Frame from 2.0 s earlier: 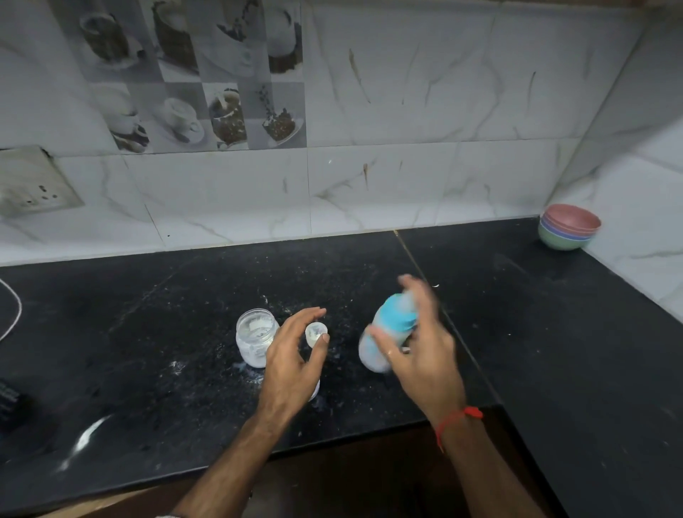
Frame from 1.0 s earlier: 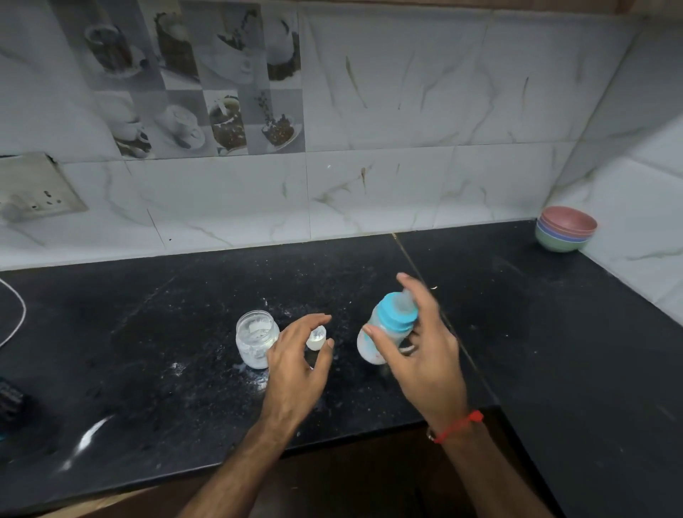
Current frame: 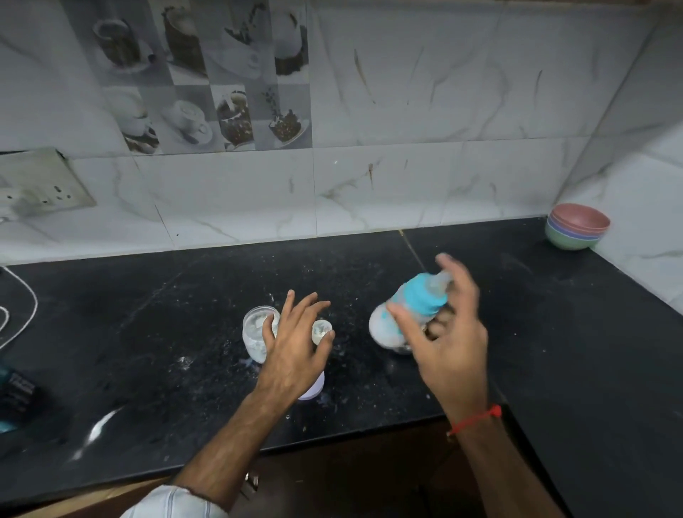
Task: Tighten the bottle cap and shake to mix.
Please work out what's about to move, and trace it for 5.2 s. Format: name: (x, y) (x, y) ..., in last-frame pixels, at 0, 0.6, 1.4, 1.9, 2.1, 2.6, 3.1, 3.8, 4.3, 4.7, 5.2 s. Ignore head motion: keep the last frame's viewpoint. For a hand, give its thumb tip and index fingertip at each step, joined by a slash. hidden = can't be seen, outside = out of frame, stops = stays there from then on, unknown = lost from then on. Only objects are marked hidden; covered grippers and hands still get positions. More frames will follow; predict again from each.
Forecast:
baby bottle with blue collar: (409, 309) (410, 303) (408, 316) (403, 318) (426, 296) (403, 315) (398, 311) (393, 327) (394, 306) (411, 287) (439, 267)
left hand: (328, 330)/(326, 302) (332, 330)/(330, 302) (335, 331)/(331, 302) (336, 330)/(331, 298) (333, 331)/(329, 301) (337, 330)/(335, 300) (333, 331)/(331, 301) (340, 329)/(339, 302) (353, 313)/(383, 334) (342, 296)/(385, 331) (322, 299)/(339, 312)
right hand: (394, 308)/(443, 259) (398, 303)/(448, 251) (392, 314)/(432, 261) (389, 316)/(427, 265) (407, 308)/(462, 262) (387, 315)/(427, 268) (384, 306)/(418, 259) (384, 320)/(418, 275) (395, 294)/(430, 248) (398, 287)/(449, 222) (409, 274)/(475, 227)

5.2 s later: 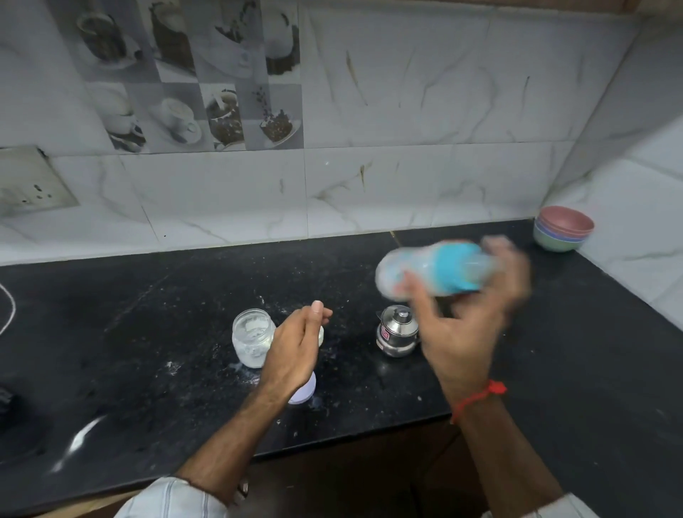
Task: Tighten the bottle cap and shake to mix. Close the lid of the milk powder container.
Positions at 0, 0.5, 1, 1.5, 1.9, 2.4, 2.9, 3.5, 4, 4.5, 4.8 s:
baby bottle with blue collar: (432, 270) (381, 325) (400, 294) (458, 251) (396, 296) (375, 323) (359, 312) (349, 305) stops
lavender round jar lid: (303, 390) (303, 390) (303, 390) (303, 390) (303, 390) (303, 390) (271, 363) (303, 309) (282, 241) (210, 287) (191, 292)
left hand: (315, 302)/(331, 314) (343, 307)/(366, 319) (343, 293)/(387, 319) (326, 300)/(329, 298) (331, 310)/(333, 303) (307, 352)/(304, 340) (310, 386)/(304, 352) (322, 349)/(312, 330) (256, 293)/(267, 293) (273, 349)/(246, 314) (269, 352)/(250, 314)
right hand: (403, 277)/(468, 230) (366, 322)/(405, 267) (387, 297)/(430, 226) (421, 259)/(500, 209) (384, 292)/(419, 242) (357, 321)/(391, 274) (343, 313)/(371, 267) (339, 296)/(356, 258) (285, 308)/(277, 272) (262, 337)/(234, 312) (255, 346)/(242, 310)

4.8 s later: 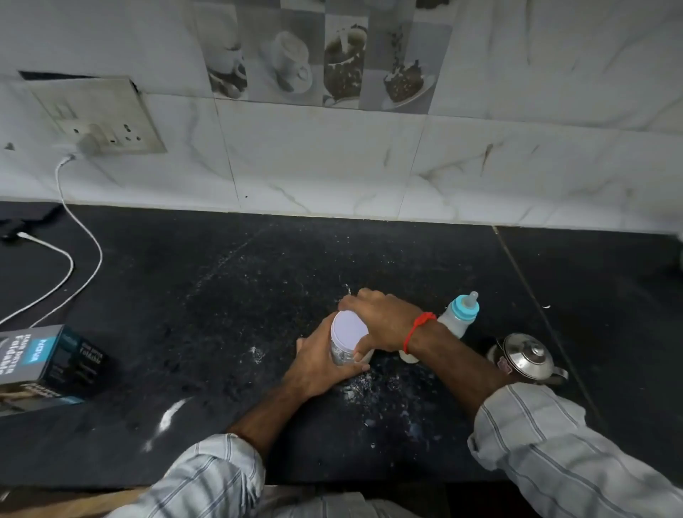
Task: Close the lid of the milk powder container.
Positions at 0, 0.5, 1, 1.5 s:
lavender round jar lid: (349, 330) (340, 329) stops
right hand: (356, 357)/(342, 309) (346, 322)/(386, 335) (325, 318)/(374, 319) (333, 340)/(364, 318)

